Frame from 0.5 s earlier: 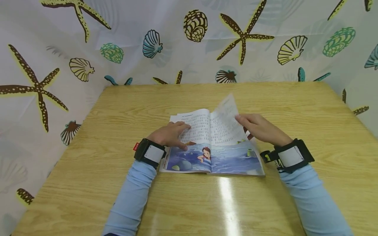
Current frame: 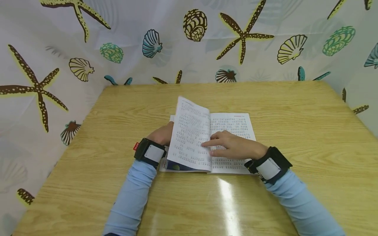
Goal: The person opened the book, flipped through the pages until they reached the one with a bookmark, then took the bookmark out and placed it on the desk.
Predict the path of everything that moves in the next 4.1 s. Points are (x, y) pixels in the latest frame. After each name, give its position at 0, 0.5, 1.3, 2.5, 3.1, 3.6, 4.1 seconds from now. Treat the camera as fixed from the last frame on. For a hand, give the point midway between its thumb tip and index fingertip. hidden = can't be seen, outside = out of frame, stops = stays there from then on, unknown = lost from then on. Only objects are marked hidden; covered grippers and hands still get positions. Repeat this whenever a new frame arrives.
right hand: (207, 146) (207, 149) (215, 145) (249, 132) (251, 135) (250, 129) (249, 131)

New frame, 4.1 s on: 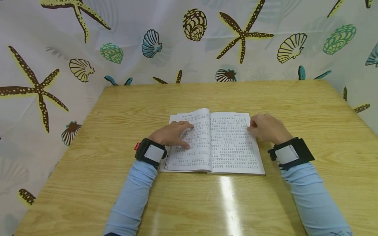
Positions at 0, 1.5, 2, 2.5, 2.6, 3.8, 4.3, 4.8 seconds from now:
right hand: (249, 130) (227, 122) (210, 137) (209, 145) (209, 145) (241, 130) (244, 128) (245, 127)

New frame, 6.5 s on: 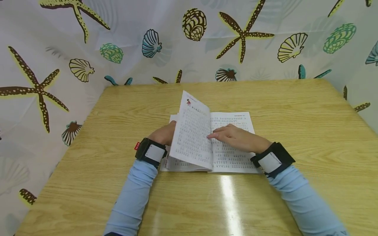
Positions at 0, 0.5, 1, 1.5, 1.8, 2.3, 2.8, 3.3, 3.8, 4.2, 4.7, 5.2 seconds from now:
left hand: (191, 135) (189, 135) (192, 119) (195, 136) stops
right hand: (211, 135) (210, 145) (210, 143) (229, 137) (241, 130) (244, 129) (243, 126) (242, 124) (244, 128) (231, 120) (209, 139) (208, 148)

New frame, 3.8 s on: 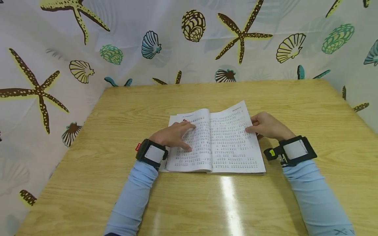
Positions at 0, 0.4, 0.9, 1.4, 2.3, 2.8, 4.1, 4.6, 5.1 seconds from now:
right hand: (243, 128) (230, 120) (208, 140) (207, 148) (214, 141) (240, 130) (243, 130) (243, 120) (243, 127)

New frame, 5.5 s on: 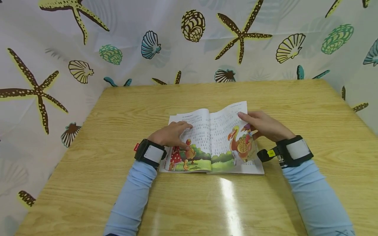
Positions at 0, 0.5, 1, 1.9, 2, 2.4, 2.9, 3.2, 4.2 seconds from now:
left hand: (192, 137) (189, 135) (188, 122) unknown
right hand: (235, 119) (210, 144) (210, 150) (212, 142) (217, 141) (235, 132) (243, 127) stops

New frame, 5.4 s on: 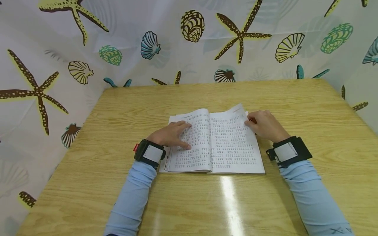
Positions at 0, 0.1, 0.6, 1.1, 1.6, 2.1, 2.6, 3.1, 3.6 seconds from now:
right hand: (243, 123) (238, 123) (210, 135) (208, 145) (208, 144) (230, 137) (245, 129) stops

